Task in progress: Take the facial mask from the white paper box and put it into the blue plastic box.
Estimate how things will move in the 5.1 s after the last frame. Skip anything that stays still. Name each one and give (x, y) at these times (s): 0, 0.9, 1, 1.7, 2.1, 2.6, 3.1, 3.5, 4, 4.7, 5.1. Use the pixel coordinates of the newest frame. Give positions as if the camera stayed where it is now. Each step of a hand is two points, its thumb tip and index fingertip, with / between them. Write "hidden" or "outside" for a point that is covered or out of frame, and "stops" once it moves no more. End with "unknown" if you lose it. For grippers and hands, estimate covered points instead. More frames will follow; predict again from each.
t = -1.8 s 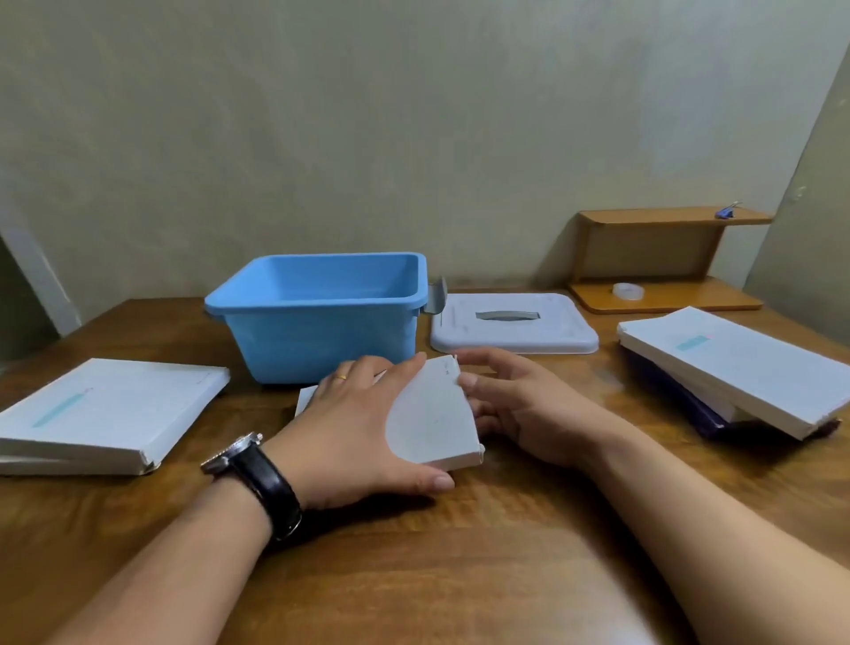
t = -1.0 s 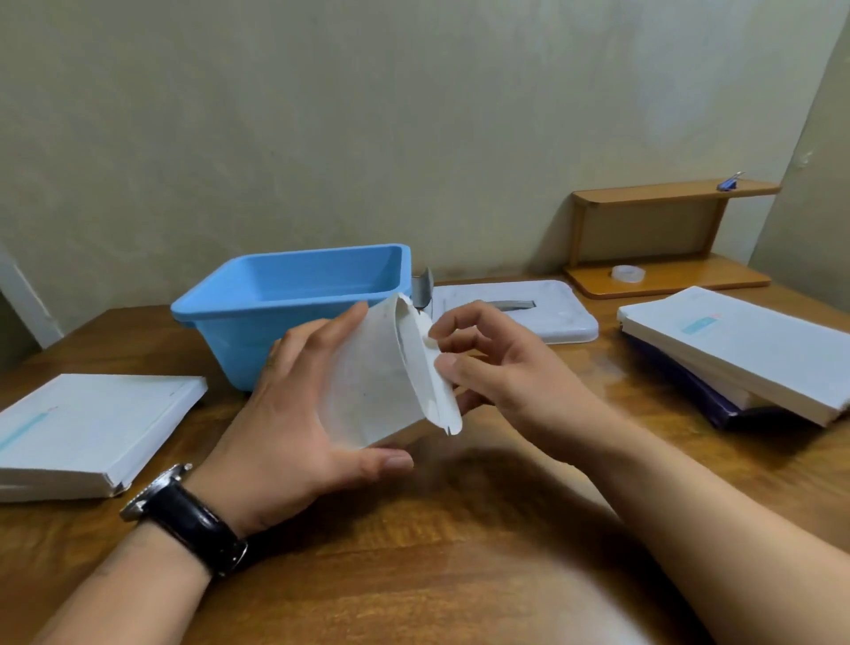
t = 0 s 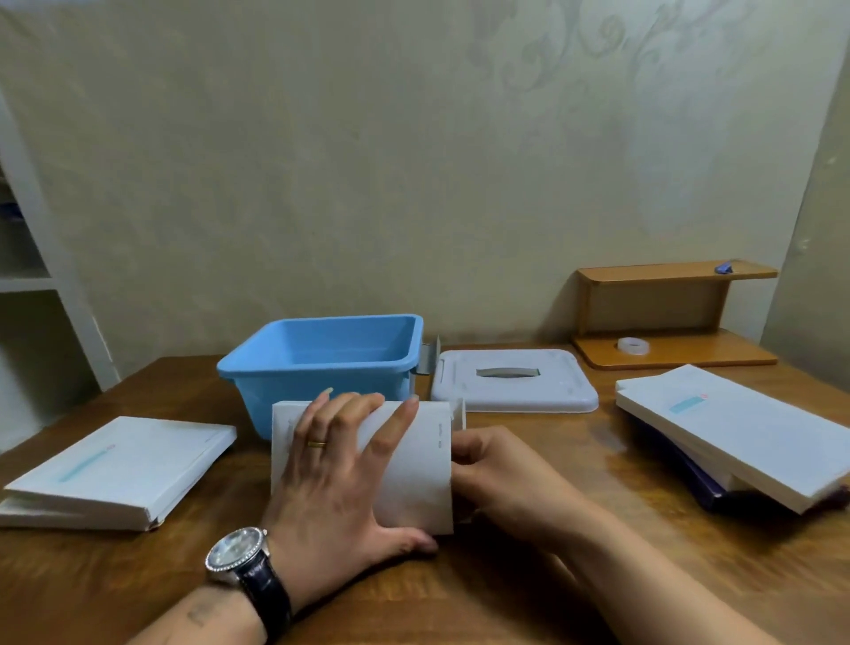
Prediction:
white paper box: (363, 468) (295, 472) (273, 470) (204, 411) (227, 416) (256, 429) stops
white facial mask packet: hidden (432, 441) (441, 418) (308, 335) (311, 355) (311, 355) (311, 355) (311, 355) (311, 355) hidden hidden
white facial mask packet: hidden hidden hidden hidden hidden hidden hidden hidden hidden (351, 335) (330, 368)
left hand: (435, 550)/(404, 396) (367, 463)/(326, 401) (336, 446)/(297, 400) (193, 375)/(188, 363) (214, 379)/(204, 367) (286, 388)/(257, 373) (284, 386)/(250, 366) (292, 396)/(259, 366) (285, 400)/(262, 365) (253, 399)/(234, 364) (270, 401)/(247, 362)
right hand: (433, 464)/(408, 457) (455, 437)/(455, 410) (473, 413)/(478, 387) (344, 337)/(351, 335) (367, 335)/(371, 345) (343, 398)/(307, 397) (326, 387)/(300, 369) (295, 401)/(302, 391) (306, 413)/(316, 417) (376, 317)/(375, 321) (366, 345)/(368, 356)

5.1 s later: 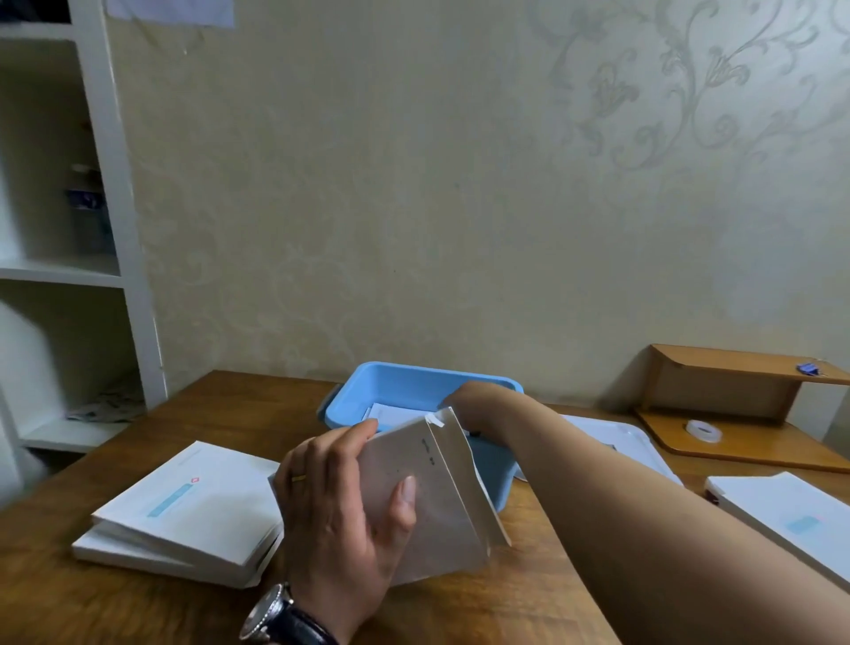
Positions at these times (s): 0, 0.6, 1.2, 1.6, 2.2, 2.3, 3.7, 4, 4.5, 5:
white paper box: (388, 505) (404, 520) (485, 556) (482, 570) (492, 605) (494, 602) (278, 538) stops
white paper box: (797, 521) (797, 521) (797, 521) (797, 521) (797, 521) (797, 521) (797, 521) (797, 521) (817, 543) (602, 583)
left hand: (403, 477)/(371, 424) (421, 484)/(389, 428) (506, 501)/(470, 457) (502, 510)/(468, 463) (514, 533)/(498, 488) (518, 526)/(502, 485) (617, 565)/(614, 549) (673, 546)/(670, 539) (671, 549)/(679, 553) outside/(736, 530)
right hand: (456, 404)/(451, 413) (508, 453)/(476, 457) (548, 509)/(521, 504) (538, 520)/(514, 512) (546, 572)/(485, 535) (548, 572)/(480, 536) (675, 530)/(665, 539) outside outside (745, 576)/(735, 564)

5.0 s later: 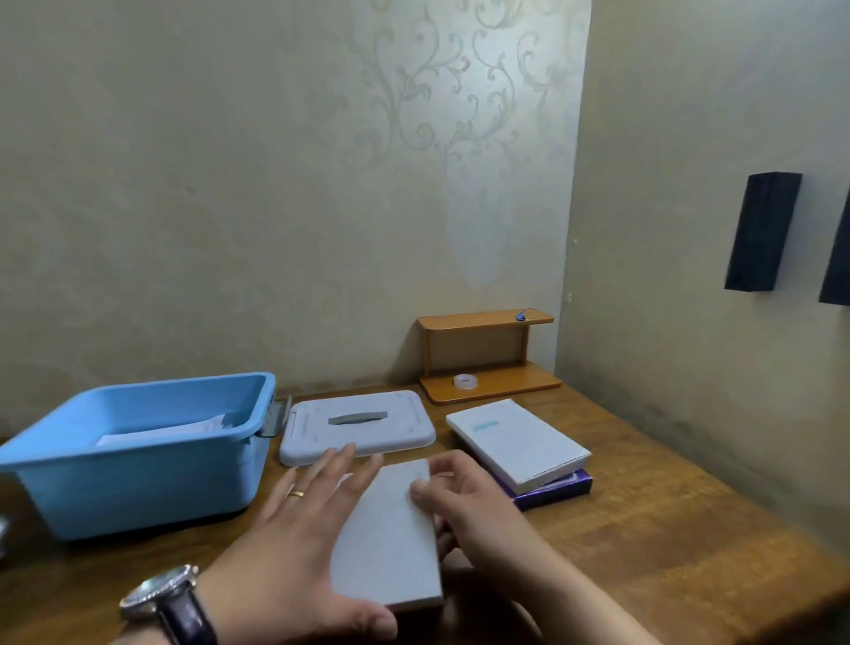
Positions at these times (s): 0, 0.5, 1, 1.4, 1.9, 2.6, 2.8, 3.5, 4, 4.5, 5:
white paper box: (365, 535) (213, 557) (217, 537) (215, 533) (216, 513) (215, 537) (233, 547) (202, 542) (124, 512) (13, 491) outside
bunch of white facial mask packets: hidden hidden hidden hidden hidden hidden hidden (317, 512) (347, 445) (263, 372) (148, 421)
left hand: (402, 621)/(387, 446) (265, 625)/(259, 467) (284, 613)/(266, 458) (271, 612)/(255, 456) (263, 596)/(238, 449) (296, 596)/(267, 467) (304, 610)/(288, 475) (281, 610)/(258, 469) (186, 585)/(109, 440) (81, 534)/outside (39, 521)/outside
right hand: (415, 481)/(417, 475) (286, 536)/(282, 490) (305, 514)/(290, 463) (305, 503)/(291, 439) (301, 487)/(299, 485) (305, 507)/(275, 505) (297, 536)/(273, 546) (312, 498)/(310, 478) (372, 446)/(366, 432) (290, 375)/(289, 376) (169, 415)/(198, 418)

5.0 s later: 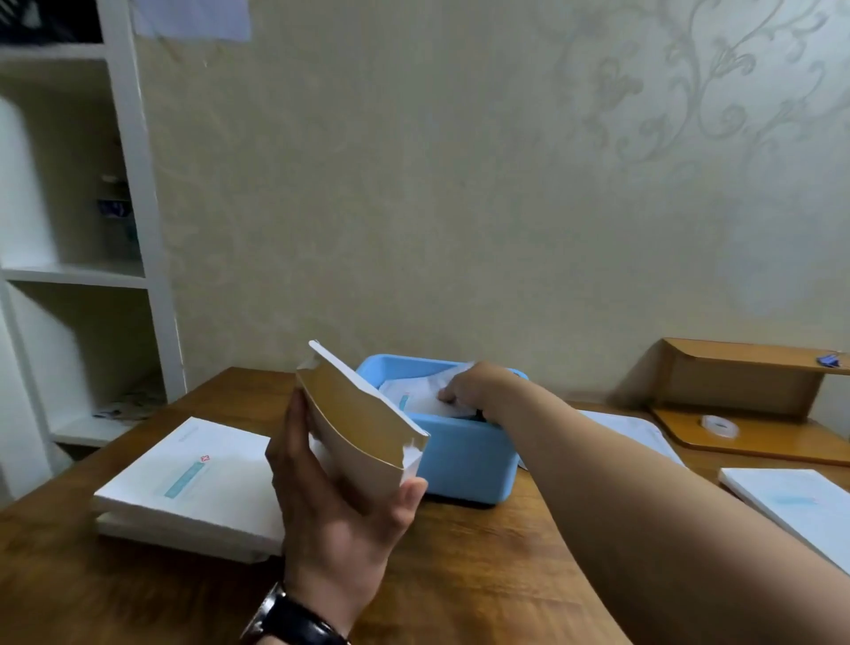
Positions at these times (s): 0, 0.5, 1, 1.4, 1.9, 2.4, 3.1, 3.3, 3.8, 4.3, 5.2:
white paper box: (352, 436) (384, 443) (458, 486) (467, 507) (458, 524) (431, 540) (232, 500) (219, 493) (205, 504) stops
white paper box: (800, 508) (800, 508) (800, 508) (800, 508) (800, 508) (800, 508) (800, 508) (800, 508) (800, 508) (795, 570) (482, 544)
left hand: (425, 479)/(304, 389) (451, 494)/(334, 390) (548, 587)/(466, 410) (582, 623)/(488, 425) (573, 638)/(487, 445) outside/(469, 442) (233, 494)/(236, 440) (291, 486)/(293, 437) (727, 593)/(713, 561) (702, 529)/(642, 498) (423, 528)/(425, 520)
right hand: (442, 392)/(459, 400) (473, 362)/(480, 385) (535, 451)/(531, 460) (545, 478)/(561, 498) (554, 498)/(565, 519) (497, 502)/(508, 518) (305, 469)/(311, 498) (404, 477)/(409, 516) (825, 527)/outside outside (589, 582)/(577, 505)

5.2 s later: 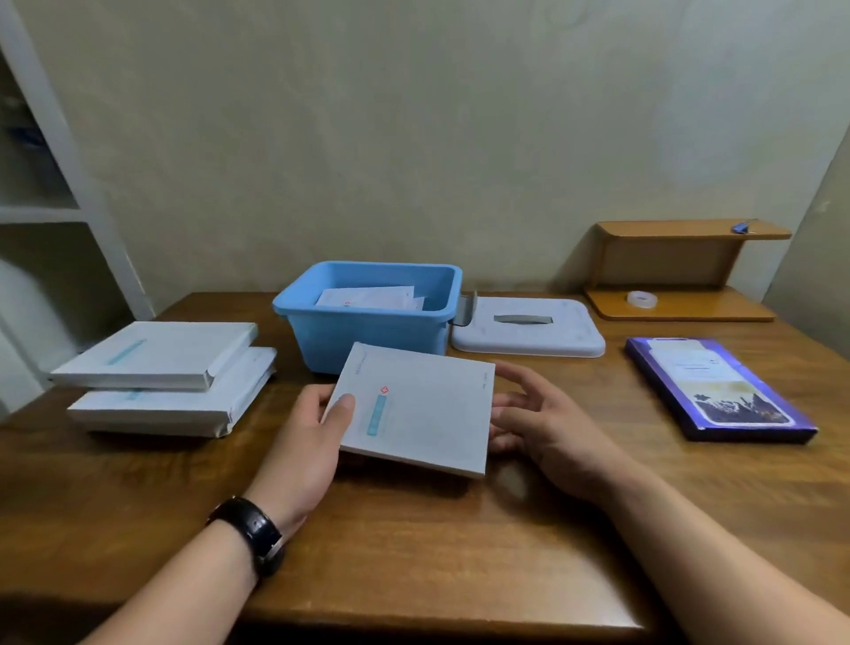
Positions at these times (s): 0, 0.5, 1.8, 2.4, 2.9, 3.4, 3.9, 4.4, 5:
white paper box: (413, 407) (419, 426) (439, 378) (394, 404) (363, 397) (308, 357) (283, 348) (282, 343) (324, 362)
bunch of white facial mask packets: hidden hidden hidden (477, 392) (488, 401) (475, 273) (365, 291) (336, 292) (366, 295)
left hand: (347, 393)/(353, 389) (454, 508)/(450, 354) (470, 456)/(517, 334) (431, 481)/(432, 346) (411, 470)/(410, 343) (364, 419)/(284, 298) (357, 411)/(271, 291) (362, 405)/(279, 295) (392, 434)/(361, 305)
right hand: (484, 419)/(485, 367) (488, 427)/(480, 373) (498, 404)/(483, 389) (474, 405)/(465, 395) (502, 394)/(495, 384) (496, 272)/(490, 269) (381, 282)/(395, 291) (350, 296)/(347, 298) (405, 347)/(399, 356)

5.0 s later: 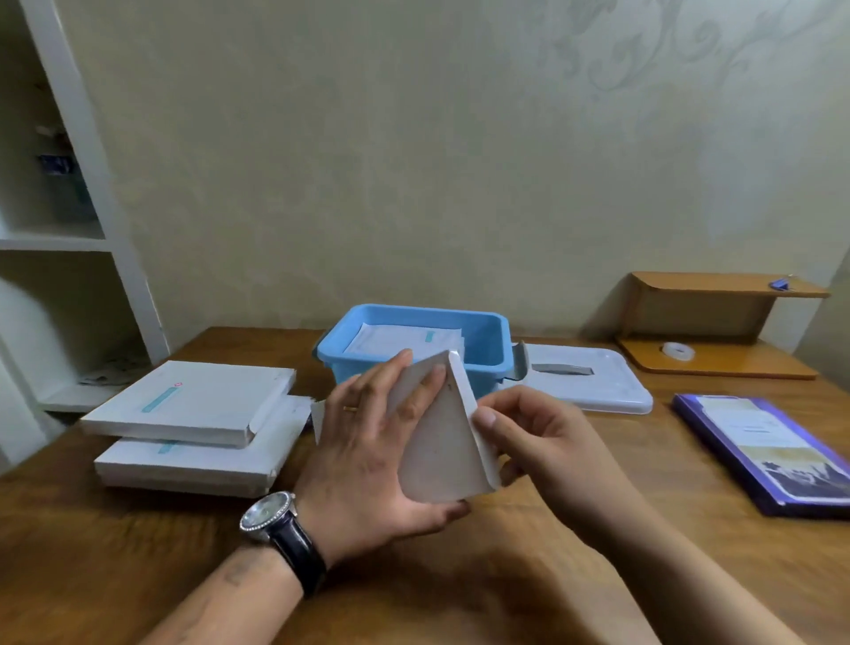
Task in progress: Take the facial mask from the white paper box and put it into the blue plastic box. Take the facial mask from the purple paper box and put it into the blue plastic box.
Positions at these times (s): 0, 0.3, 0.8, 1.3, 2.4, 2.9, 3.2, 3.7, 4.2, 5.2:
white paper box: (409, 432) (443, 463) (426, 503) (331, 485) (189, 414) (178, 459) stops
purple paper box: (770, 450) (770, 450) (770, 450) (770, 450) (770, 450) (770, 450) (770, 450) (759, 451) (626, 491) (540, 482)
left hand: (464, 508)/(431, 362) (481, 549)/(463, 391) (475, 581)/(458, 421) (418, 543)/(397, 387) (270, 430)/(269, 350) (341, 435)/(327, 346) (544, 521)/(534, 474) (632, 500)/(615, 478) (627, 504)/(575, 447) (577, 539)/(542, 464)
right hand: (481, 411)/(472, 420) (505, 436)/(491, 450) (495, 461)/(494, 456) (439, 469)/(420, 419) (395, 476)/(401, 502) (435, 462)/(432, 482) (561, 451)/(561, 434) (779, 478)/(832, 487) (740, 465)/(728, 470) (627, 475)/(601, 453)

